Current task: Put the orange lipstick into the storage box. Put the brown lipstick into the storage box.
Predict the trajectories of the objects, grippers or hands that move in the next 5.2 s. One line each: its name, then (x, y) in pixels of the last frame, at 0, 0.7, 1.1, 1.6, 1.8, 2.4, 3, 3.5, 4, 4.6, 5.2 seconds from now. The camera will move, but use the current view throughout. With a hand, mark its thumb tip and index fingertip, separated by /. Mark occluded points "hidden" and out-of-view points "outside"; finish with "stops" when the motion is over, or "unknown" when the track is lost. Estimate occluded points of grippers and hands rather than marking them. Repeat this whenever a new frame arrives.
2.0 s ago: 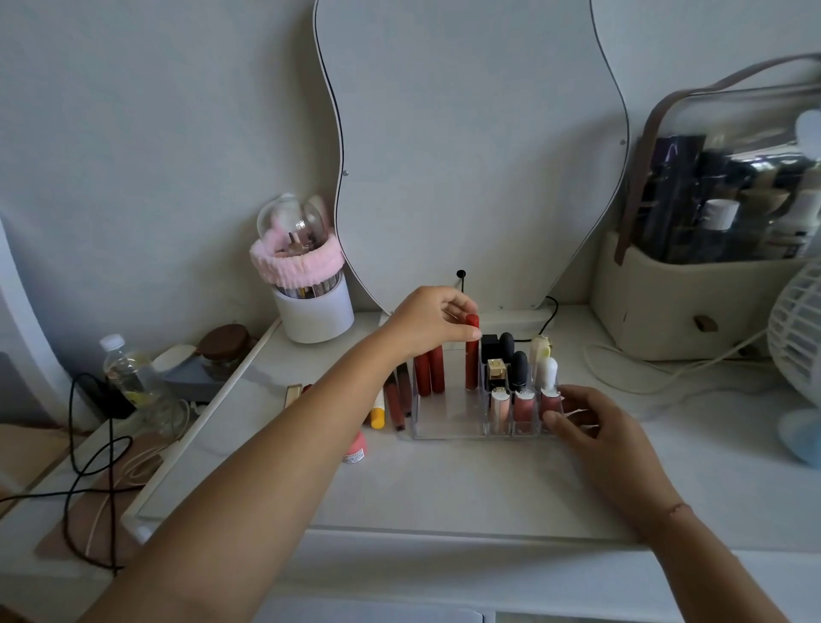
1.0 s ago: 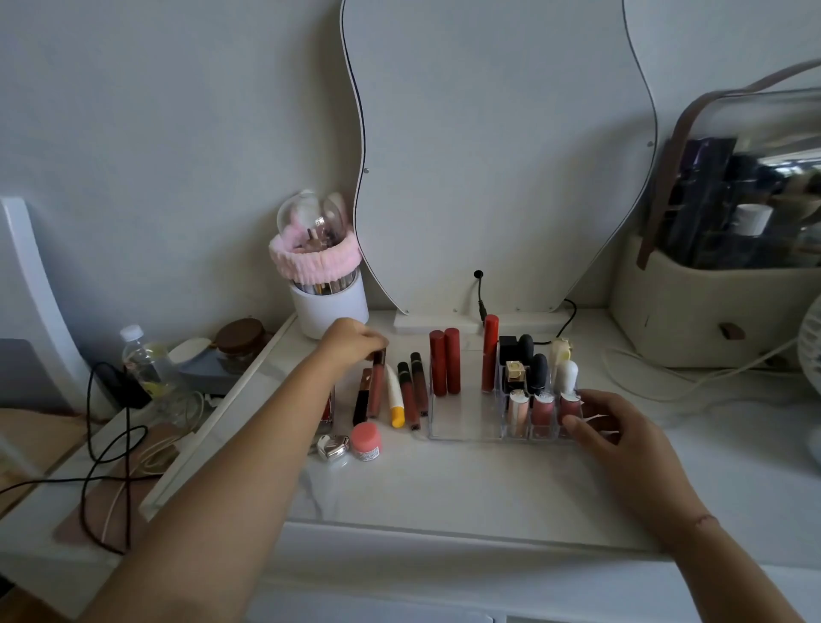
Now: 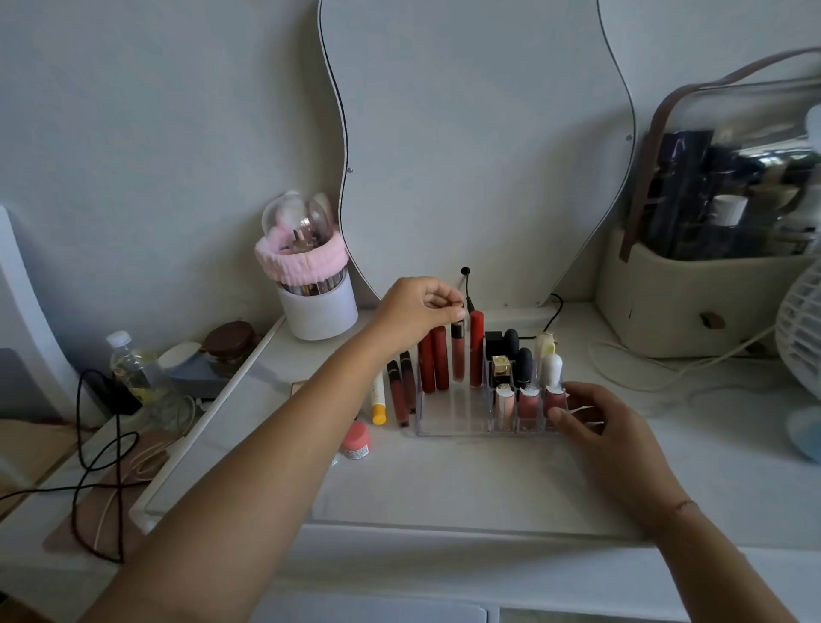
brown lip gloss with black cap: (409, 382) (409, 382) (409, 382) (403, 367) (387, 334) (471, 357) stops
rose-red lip gloss with black cap: (398, 393) (398, 393) (398, 393) (398, 393) (398, 393) (398, 393) (398, 393) (398, 393) (398, 393) (394, 345) (467, 364)
left hand: (466, 310)/(465, 298) (433, 285)/(432, 288) (416, 348)/(402, 358) (408, 327)/(404, 329) (381, 295)/(382, 286) (488, 334)/(475, 321) (490, 324)/(479, 312) (473, 309)/(461, 299) (408, 360)/(386, 362) (386, 299)/(384, 290) (477, 337)/(472, 321)

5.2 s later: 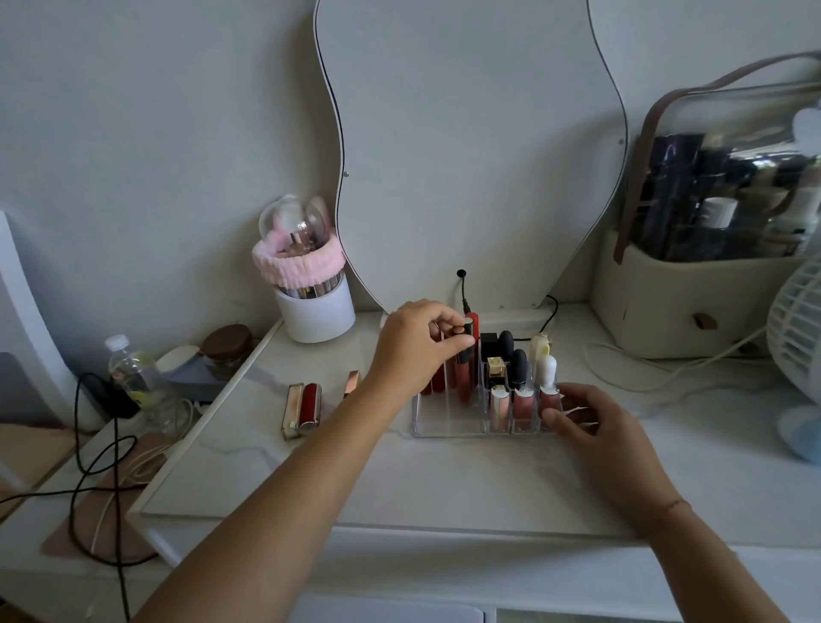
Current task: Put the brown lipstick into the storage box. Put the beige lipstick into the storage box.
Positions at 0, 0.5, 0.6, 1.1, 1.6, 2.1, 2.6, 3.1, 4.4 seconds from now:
black and rose-gold lipstick: (351, 384) (351, 384) (351, 384) (351, 384) (351, 384) (333, 410) (386, 344) (435, 366) (435, 366)
left hand: (472, 339)/(467, 322) (467, 335)/(462, 319) (469, 335)/(462, 318) (459, 335)/(450, 318) (322, 371)/(317, 373) (363, 375)/(359, 372) (389, 303)/(391, 294) (436, 338)/(439, 322) (296, 377)/(283, 380)

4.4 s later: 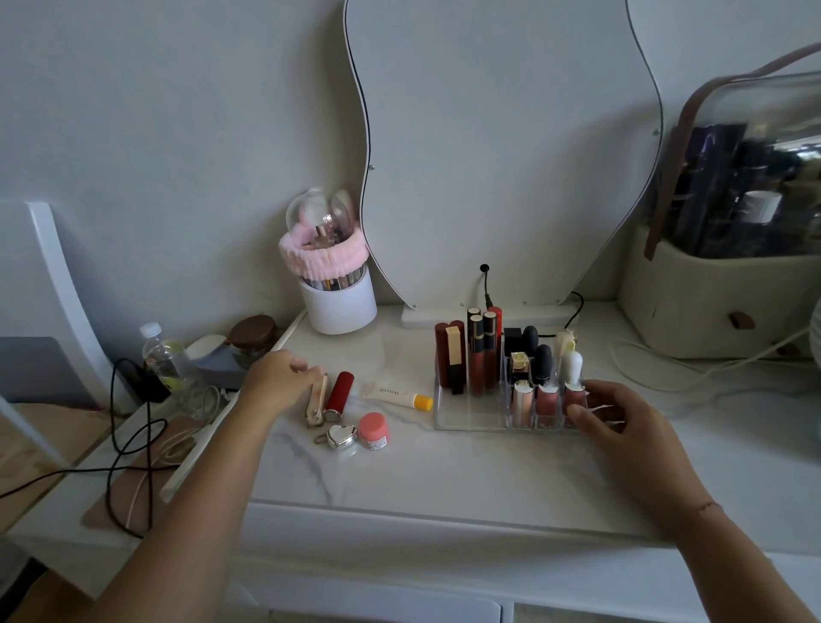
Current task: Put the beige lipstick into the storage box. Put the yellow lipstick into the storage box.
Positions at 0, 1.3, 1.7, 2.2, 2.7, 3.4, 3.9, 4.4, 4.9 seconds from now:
beige-gold rectangular lipstick: (317, 399) (449, 359) (445, 374) (449, 377) (449, 377) (449, 377) (448, 373) (449, 367) (448, 359)
left hand: (320, 367)/(307, 370) (446, 346)/(450, 329) (438, 359)/(439, 341) (465, 333)/(451, 318) (469, 335)/(460, 326) (465, 334)/(451, 318) (453, 362)/(446, 346) (448, 357)/(435, 335) (392, 361)/(383, 350)

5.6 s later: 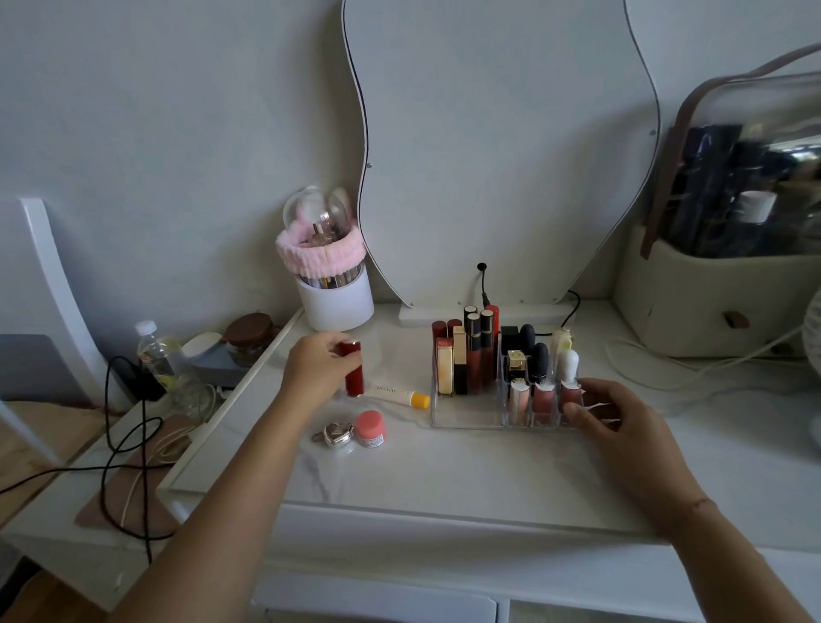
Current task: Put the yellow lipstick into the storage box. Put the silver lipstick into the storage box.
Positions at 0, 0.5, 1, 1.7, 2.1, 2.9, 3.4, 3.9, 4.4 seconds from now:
red lipstick with silver ends: (353, 369) (453, 367) (446, 383) stops
white tube with yellow cap: (396, 397) (396, 397) (396, 396) (396, 395) (392, 387) (467, 357) (462, 369) stops
silver heart-shaped lipstick case: (337, 434) (337, 434) (337, 434) (337, 434) (337, 434) hidden hidden (339, 431) (328, 390)
left hand: (358, 355)/(354, 341) (458, 362)/(453, 340) (449, 378)/(437, 352) (378, 401)/(382, 374) (377, 399)/(373, 386) (465, 330)/(462, 325) (457, 347)/(453, 330) (354, 439)/(352, 404) (349, 401)/(343, 380)

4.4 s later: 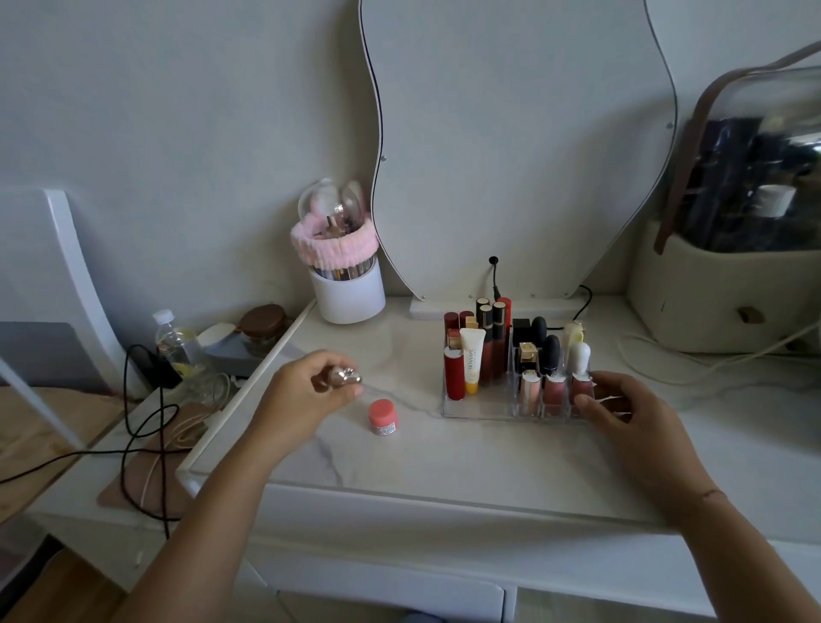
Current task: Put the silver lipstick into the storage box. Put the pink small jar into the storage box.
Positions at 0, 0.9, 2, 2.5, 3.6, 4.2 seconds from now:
silver heart-shaped lipstick case: (343, 378) (383, 362) (370, 405) stops
small pink jar: (382, 416) (382, 416) (385, 415) (481, 382) (500, 383) (498, 384)
left hand: (363, 389)/(357, 368) (396, 368)/(391, 350) (398, 424)/(394, 395) (495, 390)/(481, 368) (500, 396)/(503, 384) (379, 403)/(364, 391)
right hand: (579, 398)/(581, 377) (589, 391)/(596, 369) stops

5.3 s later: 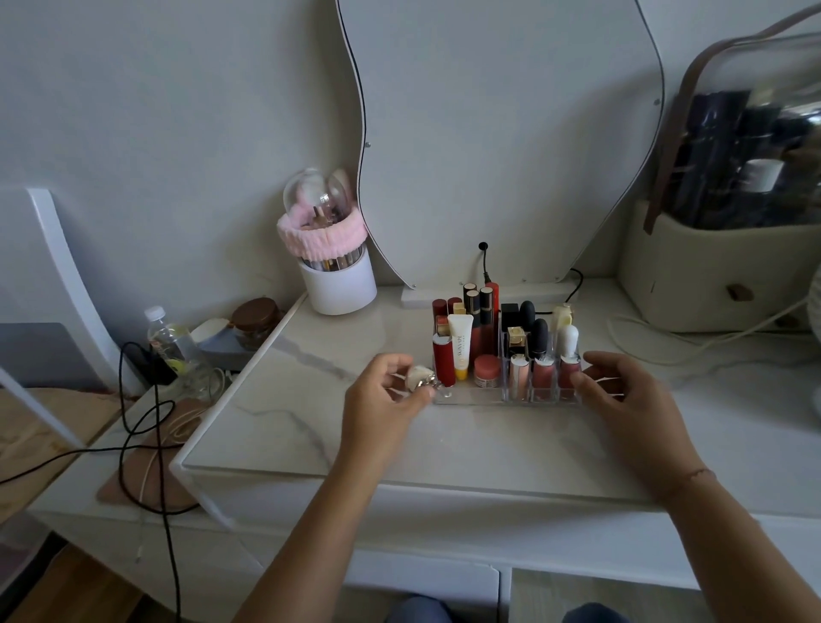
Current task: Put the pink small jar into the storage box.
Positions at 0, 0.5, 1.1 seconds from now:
silver heart-shaped lipstick case: (421, 379) (456, 375) (464, 384)
left hand: (432, 389)/(417, 363) (482, 374)/(451, 360) (465, 380)/(459, 372)

